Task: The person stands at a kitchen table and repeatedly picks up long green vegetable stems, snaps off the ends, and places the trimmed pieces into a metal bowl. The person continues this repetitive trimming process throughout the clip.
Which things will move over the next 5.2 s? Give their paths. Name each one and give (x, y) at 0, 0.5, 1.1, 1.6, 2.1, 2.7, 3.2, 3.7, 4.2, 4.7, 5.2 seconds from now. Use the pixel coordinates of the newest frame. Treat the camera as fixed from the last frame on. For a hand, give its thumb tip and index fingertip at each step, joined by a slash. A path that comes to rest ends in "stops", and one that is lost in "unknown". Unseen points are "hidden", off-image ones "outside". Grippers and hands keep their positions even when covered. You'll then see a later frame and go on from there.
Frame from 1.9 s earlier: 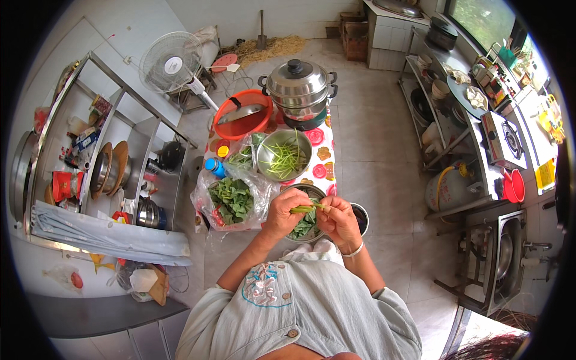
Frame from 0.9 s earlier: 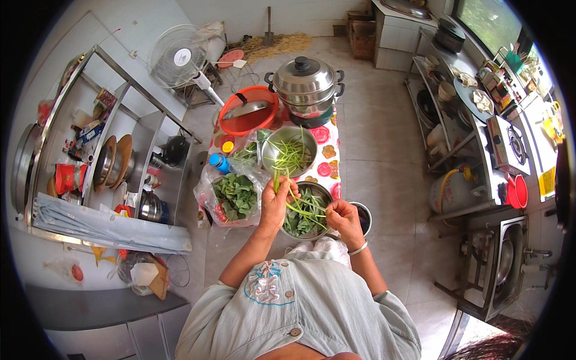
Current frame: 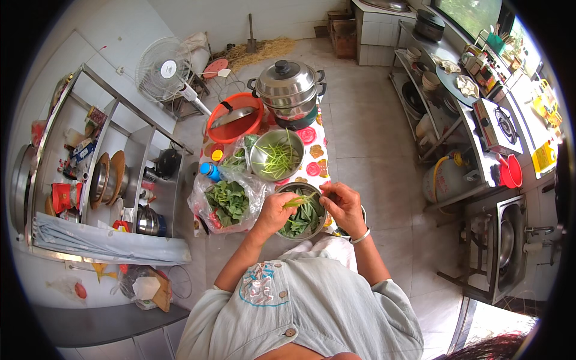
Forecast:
bunch of long green vegetable stems: (294, 203) (294, 211) (299, 215) (288, 209) (270, 196) (251, 175) (273, 179) (299, 195) (308, 214) (306, 209) (303, 209)
left hand: (296, 203)/(300, 201) (296, 216)/(301, 211) (306, 214)/(307, 211) (294, 203)/(296, 201) (274, 187)/(274, 186) (246, 163)/(245, 165) (275, 163)/(281, 166) (305, 199)/(309, 202) (304, 218)/(307, 211) (311, 211)/(310, 207) (310, 209)/(310, 204)
right hand: (327, 197)/(325, 193) (324, 210)/(323, 210) (314, 209)/(314, 215) (313, 204)/(314, 209) (331, 207)/(331, 213) (373, 219)/(372, 222) (364, 216)/(364, 220) (330, 194)/(327, 190) (326, 207)/(324, 208) (326, 210)/(326, 212) (316, 206)/(317, 207)

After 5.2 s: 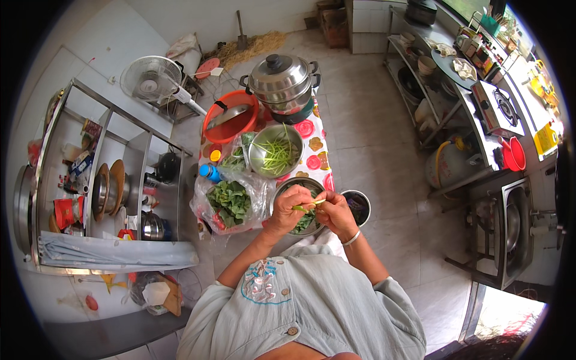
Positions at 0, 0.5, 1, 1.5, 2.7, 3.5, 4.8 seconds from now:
bunch of long green vegetable stems: (304, 207) (300, 198) (293, 196) (289, 197) (275, 189) (304, 198) (256, 182)
left hand: (312, 206)/(311, 201) (308, 197)/(307, 193) (302, 190)/(304, 190) (288, 187)/(293, 188) (295, 187)/(292, 185) (308, 201)/(308, 196) (254, 174)/(253, 174)
right hand: (318, 202)/(319, 203) (312, 197)/(314, 200) (308, 196)/(310, 200) (303, 199)/(306, 203) (334, 194)/(332, 190) (330, 207)/(329, 206) (376, 199)/(375, 201)

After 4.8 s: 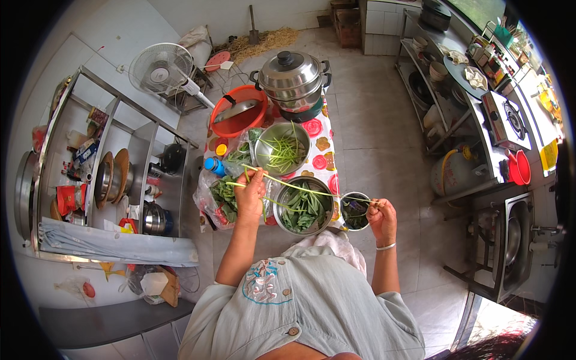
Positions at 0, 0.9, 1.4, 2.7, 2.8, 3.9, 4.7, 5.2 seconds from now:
bunch of long green vegetable stems: (261, 179) (289, 180) (263, 175) (266, 206) (266, 207) (269, 215) (265, 230) (275, 230)
left hand: (260, 171)/(259, 171) (287, 163)/(289, 165) (256, 159)/(257, 160) (269, 191)/(273, 191) (269, 192)/(273, 192) (274, 204)/(280, 203) (270, 218)/(275, 220) (283, 220)/(288, 221)
right hand: (380, 204)/(379, 206) (348, 206)/(348, 198) (377, 205)/(377, 210) (355, 200)/(356, 201) (357, 200)/(358, 201) (360, 196)/(358, 192) (345, 220)/(344, 217) (352, 218)/(352, 214)

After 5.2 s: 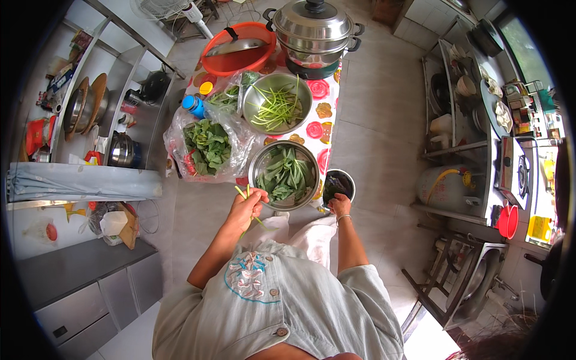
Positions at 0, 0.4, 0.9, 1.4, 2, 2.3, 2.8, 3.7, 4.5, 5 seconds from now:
bunch of long green vegetable stems: (248, 202) (311, 189) (327, 206) (313, 220) (313, 202) (296, 186) (279, 170) (325, 210) stops
left hand: (259, 192)/(265, 195) (325, 203)/(327, 204) (326, 206)/(323, 202) (320, 215)/(321, 212) (317, 199)/(322, 198) (288, 173)/(295, 174) (262, 149)/(267, 151) (338, 197)/(337, 196) (337, 211)/(335, 207) (336, 209)/(337, 206)
right hand: (333, 199)/(333, 194) (328, 194)/(328, 187) (342, 206)/(337, 205) (338, 220)/(338, 222) (347, 215)/(347, 217) (387, 219)/(386, 218) (448, 243)/(450, 242) (352, 207)/(354, 200) (347, 212)/(346, 213) (345, 208)/(346, 210)

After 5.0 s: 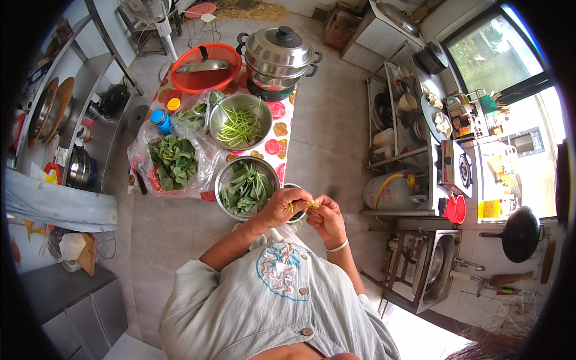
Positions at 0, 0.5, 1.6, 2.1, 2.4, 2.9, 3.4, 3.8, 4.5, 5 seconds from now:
bunch of long green vegetable stems: (302, 206) (301, 206) (267, 179) (233, 169) (221, 167) (207, 155) (222, 165) (244, 190) (293, 198) (298, 210)
left hand: (310, 204)/(309, 201) (309, 209)/(313, 208) (264, 165)/(269, 169) (221, 154)/(226, 155) (200, 152)/(205, 153) (188, 146)/(194, 144) (226, 149)/(227, 151) (247, 172)/(249, 171) (289, 204)/(294, 197) (298, 211)/(300, 206)
right hand: (315, 204)/(316, 205) (315, 203)/(315, 205) (327, 208)/(328, 208) (355, 221)/(355, 224) (357, 228)/(358, 230) (348, 246)/(348, 248) (329, 225)/(329, 226) (318, 205)/(315, 202) (308, 199)/(306, 198) (311, 206)/(308, 208)

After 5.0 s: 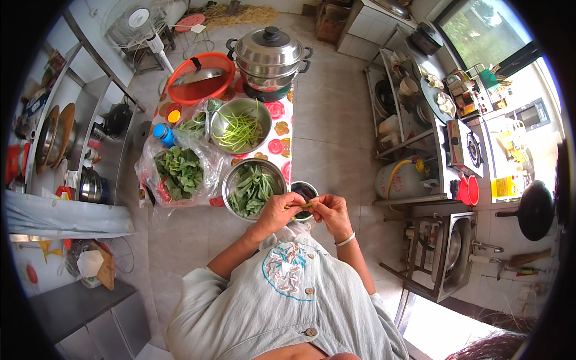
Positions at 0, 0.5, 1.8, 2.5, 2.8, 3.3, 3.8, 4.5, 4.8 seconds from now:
bunch of long green vegetable stems: (301, 206) (303, 199) (304, 200) (306, 202) (302, 205) (276, 187) (279, 188) (285, 189) (278, 186)
left hand: (302, 208)/(303, 202) (302, 201)/(302, 198) (299, 200)/(301, 197) (305, 204)/(306, 201) (297, 195)/(299, 193) (262, 176)/(263, 174) (263, 178)/(264, 176) (271, 180)/(271, 179) (275, 184)/(273, 183)
right hand: (314, 201)/(311, 204) (312, 197)/(312, 202) (315, 199)/(312, 200) (316, 195)/(314, 201) (324, 194)/(323, 199) (368, 205)/(368, 206) (321, 203)/(323, 200) (311, 208)/(308, 204) (311, 204)/(311, 199)

